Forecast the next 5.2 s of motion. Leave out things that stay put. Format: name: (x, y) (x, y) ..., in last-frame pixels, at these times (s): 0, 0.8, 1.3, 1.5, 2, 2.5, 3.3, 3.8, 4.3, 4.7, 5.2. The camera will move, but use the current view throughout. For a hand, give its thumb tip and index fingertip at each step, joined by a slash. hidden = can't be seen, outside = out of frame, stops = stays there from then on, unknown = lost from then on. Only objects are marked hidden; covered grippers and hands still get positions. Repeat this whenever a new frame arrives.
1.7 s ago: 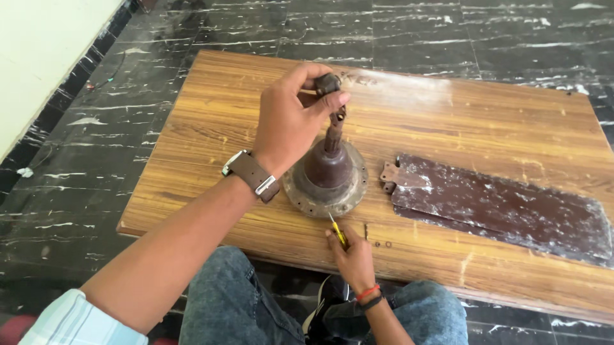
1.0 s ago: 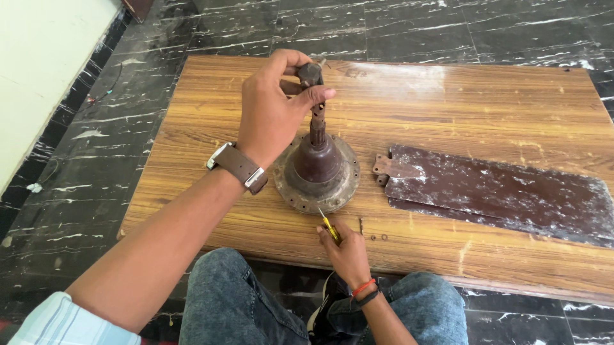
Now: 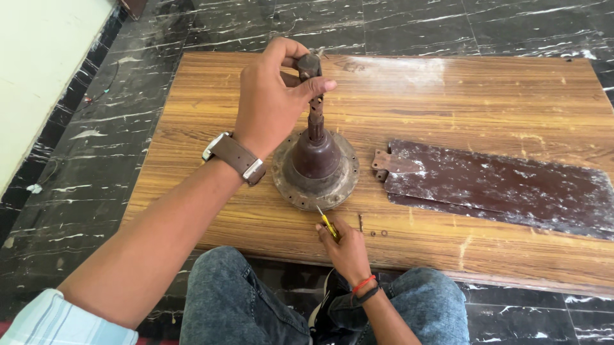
yellow screwdriver: (327, 223) (330, 224) (328, 223) (329, 221) (332, 218) (333, 216) (349, 211) (351, 202) (347, 173) (290, 77) (292, 66)
left hand: (338, 85)/(307, 61) (330, 100)/(303, 73) (331, 104)/(318, 89) (324, 107)/(316, 85) (316, 102)/(314, 93) (314, 109)/(311, 97) (314, 101)/(318, 82) (310, 104)/(317, 82) (310, 106)/(319, 83) (312, 106)/(317, 95) (310, 106)/(314, 96)
right hand: (319, 226)/(324, 229) (321, 226)/(325, 227) (322, 227)/(326, 228) (323, 225)/(325, 223) (325, 221)/(328, 224) (328, 220)/(331, 222) (363, 216)/(353, 208) (353, 222)/(361, 200) (362, 201)/(355, 205) (348, 92)/(354, 104) (347, 102)/(350, 108)

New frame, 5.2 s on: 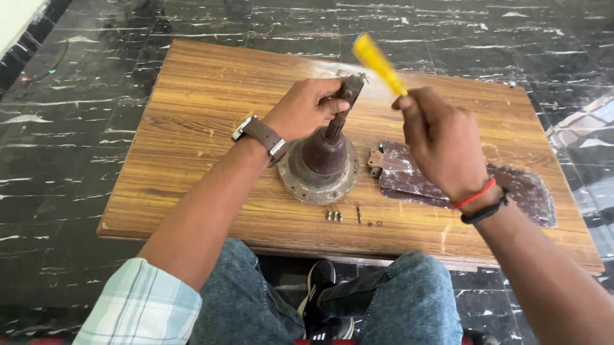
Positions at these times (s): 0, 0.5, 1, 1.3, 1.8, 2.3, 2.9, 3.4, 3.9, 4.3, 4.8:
yellow screwdriver: (382, 67) (382, 71) (376, 85) (388, 60) (448, 61) (384, 191) (372, 188) stops
long dark bolt: (359, 215) (359, 215) (359, 215) (359, 215) (359, 215) (359, 215) (359, 215) (376, 151) (364, 92) (365, 94) hidden
left hand: (348, 105)/(350, 98) (348, 105)/(353, 94) (348, 107)/(353, 97) (350, 106)/(351, 101) (351, 107)/(353, 100) (339, 116)/(336, 93) (306, 234)/(304, 227) (308, 235)/(306, 228) (305, 233)/(303, 228) (307, 235)/(304, 228) (320, 171)/(310, 159)
right hand: (405, 104)/(400, 110) (402, 106)/(401, 112) (400, 107)/(404, 115) (400, 107)/(398, 113) (446, 115)/(430, 124) (389, 206)/(391, 207) (371, 202)/(377, 198) (381, 150)/(382, 148) (372, 89)/(371, 84) (375, 93)/(373, 87) (374, 187)/(371, 183)

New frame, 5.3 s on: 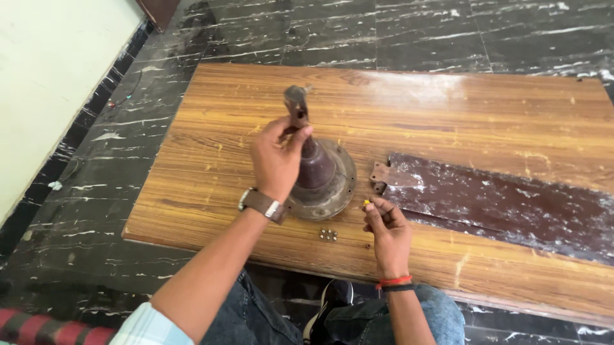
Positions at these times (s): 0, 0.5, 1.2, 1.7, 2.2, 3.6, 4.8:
brown ceiling fan motor with downrod: (313, 160) (319, 159) (314, 165) (312, 168) (314, 168) (315, 182) (318, 180)
long dark bolt: hidden hidden (326, 127) (318, 129) (314, 124) (293, 133) (310, 124)
left hand: (311, 127)/(305, 122) (309, 132)/(308, 124) (308, 137)/(310, 130) (312, 139)/(312, 123) (313, 134)/(311, 121) (321, 138)/(301, 123) (325, 124)/(304, 106)
right hand: (371, 207)/(371, 200) (360, 157)/(368, 145) (327, 136)/(335, 124) (322, 137)/(329, 126) (325, 129)/(329, 117) (356, 184)/(361, 172) (375, 251)/(374, 250)

